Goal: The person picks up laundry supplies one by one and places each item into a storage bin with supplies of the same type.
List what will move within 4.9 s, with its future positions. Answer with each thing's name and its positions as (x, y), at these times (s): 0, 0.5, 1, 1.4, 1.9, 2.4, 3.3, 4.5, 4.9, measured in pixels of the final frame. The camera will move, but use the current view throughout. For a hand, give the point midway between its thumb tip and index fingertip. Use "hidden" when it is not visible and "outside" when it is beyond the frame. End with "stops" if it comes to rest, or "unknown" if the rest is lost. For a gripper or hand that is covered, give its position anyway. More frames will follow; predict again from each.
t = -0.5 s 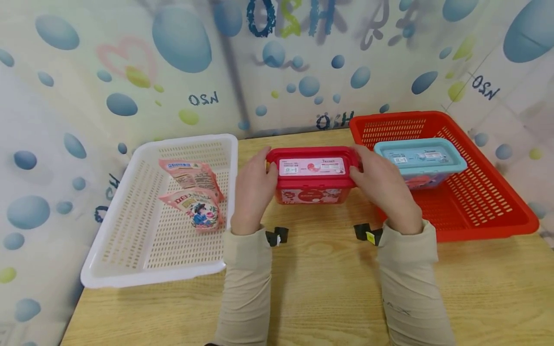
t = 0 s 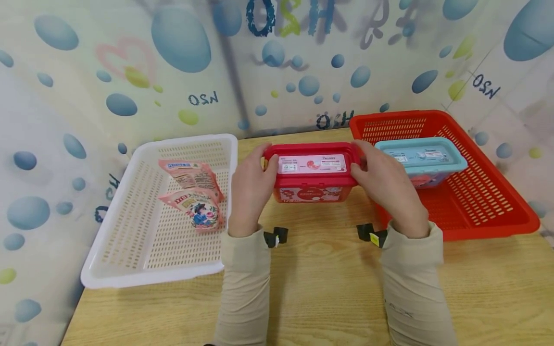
red-lidded laundry pod box: (313, 172) (316, 170) (320, 167) (326, 167) (335, 164) (339, 162) (361, 162) (387, 163) (398, 165)
left hand: (269, 150) (271, 150) (275, 149) (280, 148) (290, 150) (294, 150) (313, 149) (341, 160) (355, 166)
right hand: (347, 154) (352, 151) (359, 145) (366, 146) (376, 143) (378, 141) (402, 140) (433, 142) (445, 146)

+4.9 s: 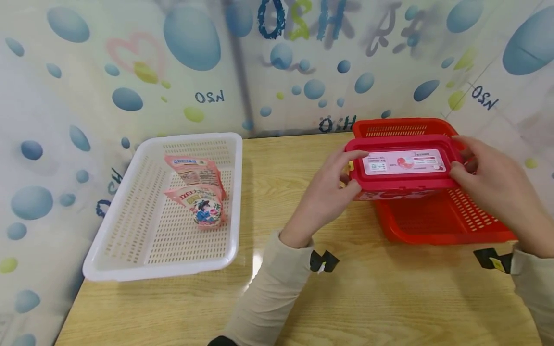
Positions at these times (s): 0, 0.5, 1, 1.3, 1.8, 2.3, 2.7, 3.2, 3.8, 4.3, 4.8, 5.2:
red-lidded laundry pod box: (403, 168) (418, 171) (433, 173) (440, 174) (453, 175) (458, 176) (461, 177) (462, 186) (453, 195) (449, 198) (446, 201) (444, 204)
left hand: (363, 167) (372, 173) (381, 180) (386, 177) (392, 179) (395, 181) (404, 182) (407, 188) (402, 182) (396, 177) (402, 180) (407, 179)
right hand: (448, 152) (459, 158) (475, 158) (483, 157) (498, 156) (504, 156) (510, 158) (509, 167) (495, 179) (490, 183) (486, 189) (484, 195)

